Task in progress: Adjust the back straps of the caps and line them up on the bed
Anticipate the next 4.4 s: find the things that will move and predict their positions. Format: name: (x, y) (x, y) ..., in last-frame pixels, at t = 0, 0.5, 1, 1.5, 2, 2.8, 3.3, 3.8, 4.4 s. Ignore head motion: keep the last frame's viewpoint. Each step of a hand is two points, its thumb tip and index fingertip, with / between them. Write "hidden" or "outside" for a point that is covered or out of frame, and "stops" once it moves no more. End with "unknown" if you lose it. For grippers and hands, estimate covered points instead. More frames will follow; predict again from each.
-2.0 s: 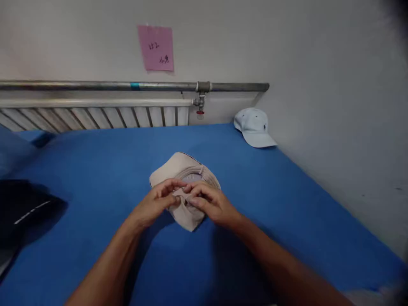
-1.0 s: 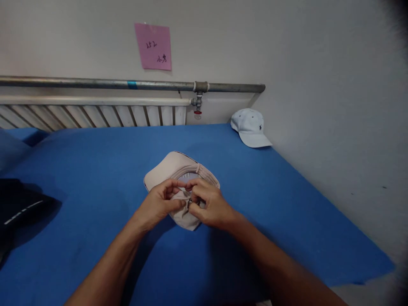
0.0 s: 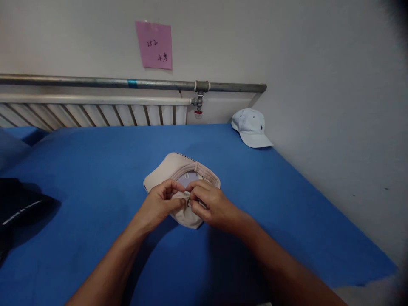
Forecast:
beige baseball cap: (183, 185) (183, 186) (183, 186) (184, 187) (185, 186) (184, 188) (183, 188) (185, 188) (181, 198)
left hand: (188, 201)/(185, 191) (184, 197)/(180, 190) (186, 203)/(180, 195) (177, 197)/(180, 190) (183, 202)/(186, 191) (181, 219)/(188, 207) (184, 210)/(184, 205) (185, 205)/(185, 205) (181, 215)/(177, 223)
right hand: (193, 200)/(193, 207) (192, 202)/(188, 195) (192, 201)/(190, 198) (196, 199)/(186, 195) (197, 197)/(191, 196) (200, 214)/(192, 216) (200, 212)/(194, 215) (207, 198)/(202, 199) (202, 205)/(199, 201)

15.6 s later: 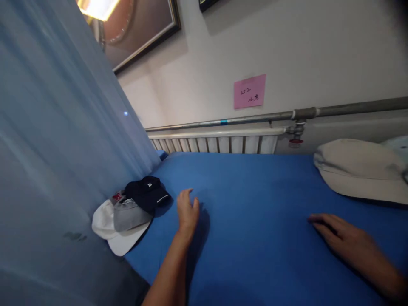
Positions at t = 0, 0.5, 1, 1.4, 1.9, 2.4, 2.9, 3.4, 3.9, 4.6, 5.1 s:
dark navy baseball cap: (149, 193) (166, 174) (313, 228) (296, 257) (306, 246) (304, 218) (299, 222) (296, 225) (301, 226) (306, 224) (305, 225)
left hand: (196, 199)/(195, 189) (169, 180)/(169, 171) (250, 195)/(253, 195) (246, 208)/(248, 209) (270, 224)/(279, 216) (257, 211)/(263, 213) (271, 239)/(281, 243) (277, 241)/(282, 241) (272, 233)/(277, 233) (279, 232)/(276, 227) (280, 235)/(279, 231)
right hand: (313, 224)/(308, 221) (318, 224)/(311, 223) (359, 226)/(350, 216) (344, 249)/(316, 221) (328, 237)/(334, 240) (355, 245)/(345, 231) (348, 281)/(304, 231) (304, 249)/(297, 251) (314, 244)/(309, 245) (306, 249)/(302, 244) (306, 250)/(301, 247)

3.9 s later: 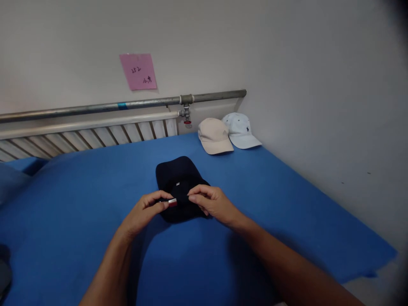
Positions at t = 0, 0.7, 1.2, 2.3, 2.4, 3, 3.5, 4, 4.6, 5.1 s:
left hand: (169, 203)/(174, 201) (172, 201)/(172, 196) (173, 202)/(174, 199) (175, 203)/(176, 199) (175, 203)/(176, 199) (176, 203)/(177, 199) (176, 203)/(177, 200) (177, 204)/(178, 202) (178, 205)/(179, 202) (180, 211)/(180, 205)
right hand: (190, 197)/(189, 199) (187, 203)/(186, 200) (188, 204)/(185, 203) (188, 204)/(186, 204) (188, 204)/(186, 204) (186, 205)/(185, 204) (186, 207)/(184, 205) (186, 208)/(184, 208) stops

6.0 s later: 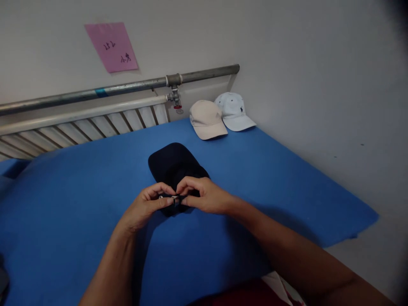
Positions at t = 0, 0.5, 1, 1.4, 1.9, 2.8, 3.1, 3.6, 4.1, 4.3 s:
left hand: (173, 199)/(173, 193) (173, 198)/(173, 194) (172, 198)/(171, 194) (172, 195)/(167, 192) (170, 199)/(169, 206) (173, 205)/(176, 196) (173, 203)/(177, 202) (173, 199)/(177, 193) (171, 197)/(166, 195) (171, 196)/(164, 197)
right hand: (183, 201)/(179, 195) (183, 199)/(179, 193) (183, 199)/(180, 195) (178, 202)/(173, 192) (177, 200)/(172, 196) (179, 203)/(171, 197) (179, 204)/(172, 194) (179, 194)/(181, 198) stops

